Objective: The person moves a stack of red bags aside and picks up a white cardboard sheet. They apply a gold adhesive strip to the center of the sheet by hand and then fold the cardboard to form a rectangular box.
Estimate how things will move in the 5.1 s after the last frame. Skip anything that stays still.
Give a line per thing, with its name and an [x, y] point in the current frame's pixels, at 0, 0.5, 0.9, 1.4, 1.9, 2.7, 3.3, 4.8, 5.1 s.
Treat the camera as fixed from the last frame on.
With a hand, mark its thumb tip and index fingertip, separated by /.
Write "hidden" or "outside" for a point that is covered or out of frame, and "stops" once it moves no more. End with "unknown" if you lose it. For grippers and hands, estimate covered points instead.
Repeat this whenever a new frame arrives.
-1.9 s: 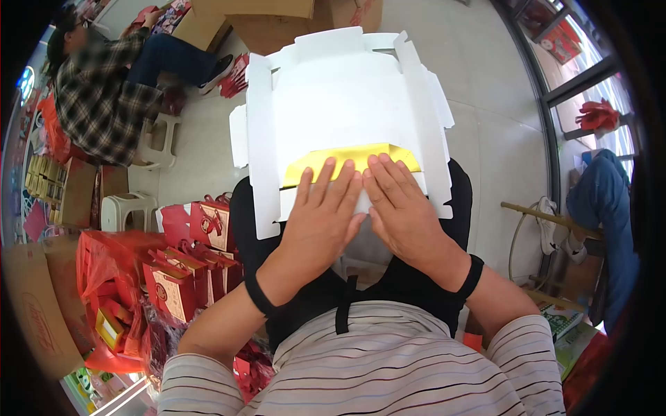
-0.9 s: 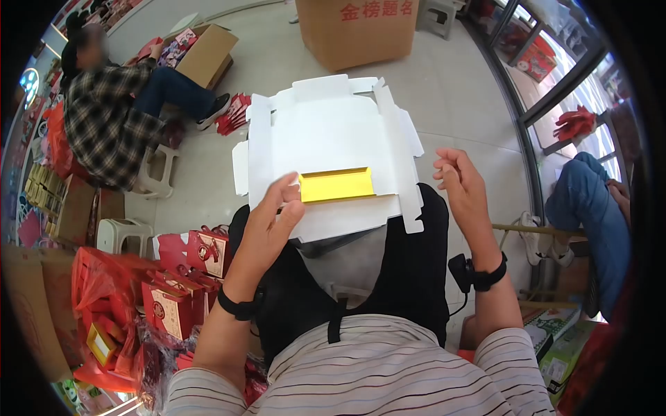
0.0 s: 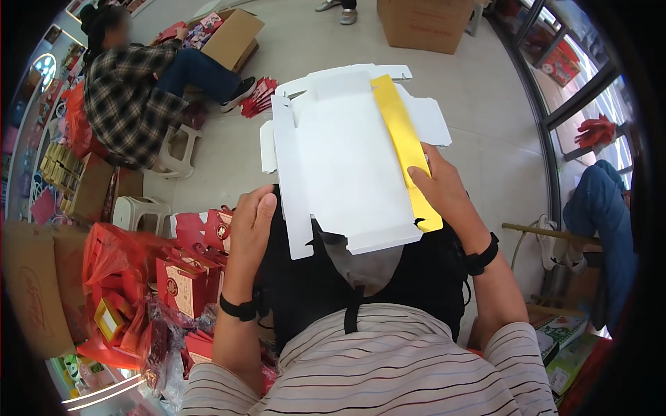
white and gold cardboard box blank: [352, 164] [364, 169] [377, 181] [389, 187] [390, 176] [396, 164] [395, 154] [402, 139] [387, 141]
left hand: [271, 197]/[269, 183] [314, 222]/[322, 199] [322, 221]/[326, 209] [326, 235]/[346, 217] [344, 215]/[350, 212] [374, 199]/[368, 193] [382, 190]/[393, 180] [350, 186]/[377, 158] [351, 193]/[385, 176]
right hand: [414, 168]/[416, 144] [423, 197]/[408, 172] [431, 234]/[412, 198] [445, 211]/[428, 198] [431, 205]/[432, 213] [416, 202]/[425, 201] [419, 189]/[419, 183] [423, 189]/[423, 190] [416, 187]/[417, 186]

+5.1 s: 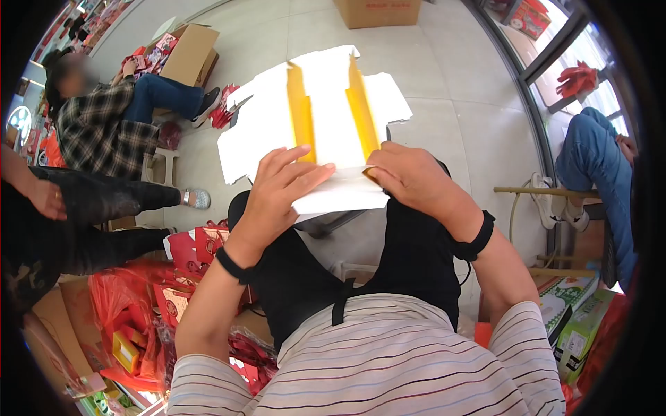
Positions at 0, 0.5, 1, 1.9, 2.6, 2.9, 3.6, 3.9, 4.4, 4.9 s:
white and gold cardboard box blank: [333, 130] [316, 134] [311, 126] [308, 121] [316, 120] [303, 129] [299, 145] [304, 157] [303, 141] [303, 140]
left hand: [307, 191]/[334, 168] [305, 200]/[320, 176] [307, 189]/[315, 171] [310, 186]/[310, 170] [307, 178]/[309, 156] [326, 173]/[326, 155] [295, 206]/[291, 178] [290, 196]/[283, 186] [294, 162]/[291, 162] [304, 174]/[298, 174]
right hand: [374, 172]/[375, 170] [374, 183]/[351, 164] [357, 172]/[355, 161] [351, 177]/[355, 163] [352, 180]/[358, 170] [320, 258]/[301, 225] [361, 138]/[341, 129] [353, 195]/[346, 188] [337, 162]/[346, 161] [343, 165]/[345, 164]

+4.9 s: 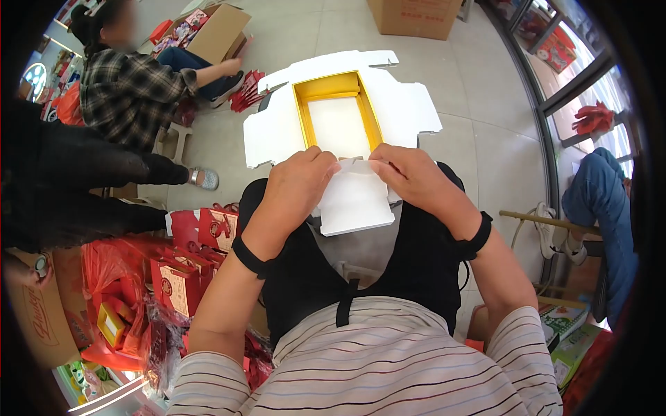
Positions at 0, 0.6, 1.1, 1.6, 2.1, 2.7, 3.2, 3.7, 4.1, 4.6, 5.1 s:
white and gold cardboard box blank: [339, 135] [339, 129] [341, 127] [348, 132] [351, 139] [349, 133] [349, 130] [347, 134] [346, 134] [338, 143] [336, 165]
left hand: [334, 169]/[328, 168] [299, 195]/[299, 167] [307, 200]/[314, 177] [323, 188]/[345, 165] [325, 198]/[349, 177] [330, 191]/[337, 177] [335, 181]/[330, 154] [326, 186]/[332, 176] [329, 190]/[329, 173] [301, 173]/[316, 164] [287, 211]/[304, 187]
right hand: [376, 167]/[376, 166] [373, 162]/[380, 159] [373, 163]/[379, 157] [381, 175]/[387, 173] [390, 196]/[384, 181] [372, 183]/[377, 176] [370, 181]/[381, 151] [377, 189]/[386, 178] [375, 187]/[383, 174] [382, 197]/[367, 162] [361, 208]/[363, 178]

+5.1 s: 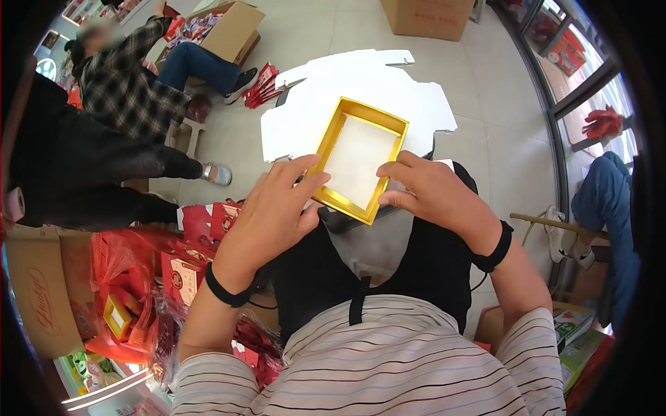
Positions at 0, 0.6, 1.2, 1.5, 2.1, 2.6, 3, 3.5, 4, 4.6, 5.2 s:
white and gold cardboard box blank: [357, 159] [355, 154] [356, 152] [360, 150] [359, 141] [355, 138] [338, 129] [207, 181] [377, 101] [472, 182] [478, 192]
left hand: [307, 204]/[325, 180] [305, 186]/[308, 178] [300, 201]/[309, 175] [324, 196]/[320, 188] [338, 197]/[329, 189] [340, 199]/[331, 189] [332, 193]/[322, 186] [228, 214]/[223, 218] [356, 183]/[359, 164] [374, 209]/[381, 164] [368, 192]/[382, 169]
right hand: [381, 203]/[382, 173] [379, 194]/[384, 173] [363, 218]/[367, 181] [372, 215]/[378, 204] [391, 197]/[396, 189] [398, 191]/[397, 180] [391, 189]/[378, 153] [384, 184]/[372, 158] [418, 177]/[417, 147] [477, 203]/[478, 203] [489, 167]/[488, 160]

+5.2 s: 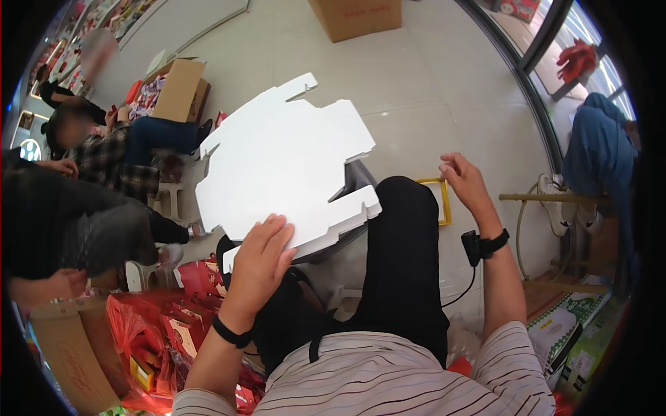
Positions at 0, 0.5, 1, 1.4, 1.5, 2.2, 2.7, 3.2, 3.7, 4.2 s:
white and gold cardboard box blank: [283, 172] [244, 194] [247, 180] [254, 173] [255, 173] [252, 171] [249, 169] [252, 168] [248, 171] [237, 174]
left hand: [285, 251]/[290, 226] [266, 253]/[267, 240] [246, 220]/[240, 217] [249, 216]/[244, 209] [251, 216]/[244, 209] [249, 212]/[237, 210] [252, 206]/[242, 205] [252, 204]/[241, 202] [257, 228]/[251, 206] [253, 229]/[252, 215]
right hand: [443, 168]/[442, 159] [327, 226]/[319, 216] [303, 199]/[316, 190] [305, 193]/[314, 185] [306, 192]/[312, 184] [306, 189]/[311, 182] [306, 188]/[314, 184] [306, 188]/[314, 181] [308, 188]/[316, 181] [296, 215]/[287, 194]

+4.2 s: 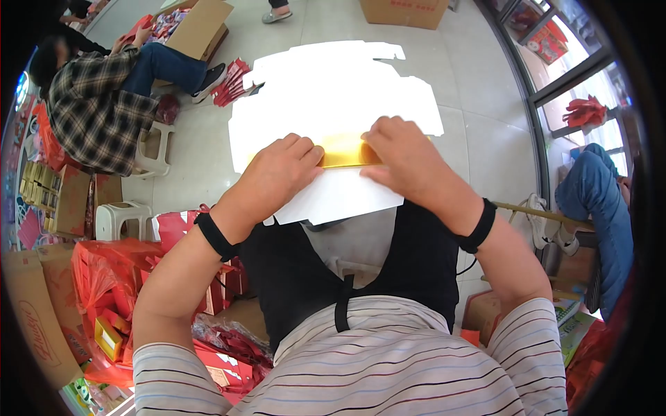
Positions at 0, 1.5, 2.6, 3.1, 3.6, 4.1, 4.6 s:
white and gold cardboard box blank: [333, 106] [335, 94] [347, 94] [342, 93] [357, 142] [339, 142] [346, 121]
left hand: [315, 173]/[318, 157] [324, 155]/[332, 131] [326, 146]/[306, 112] [346, 132]/[349, 119] [294, 150]/[309, 143] [296, 232]/[300, 216] [326, 184]/[315, 180]
right hand: [369, 167]/[368, 143] [350, 169]/[342, 143] [405, 161]/[397, 136] [449, 147]/[457, 104] [397, 212]/[383, 199] [391, 210]/[377, 193] [380, 180]/[386, 175]

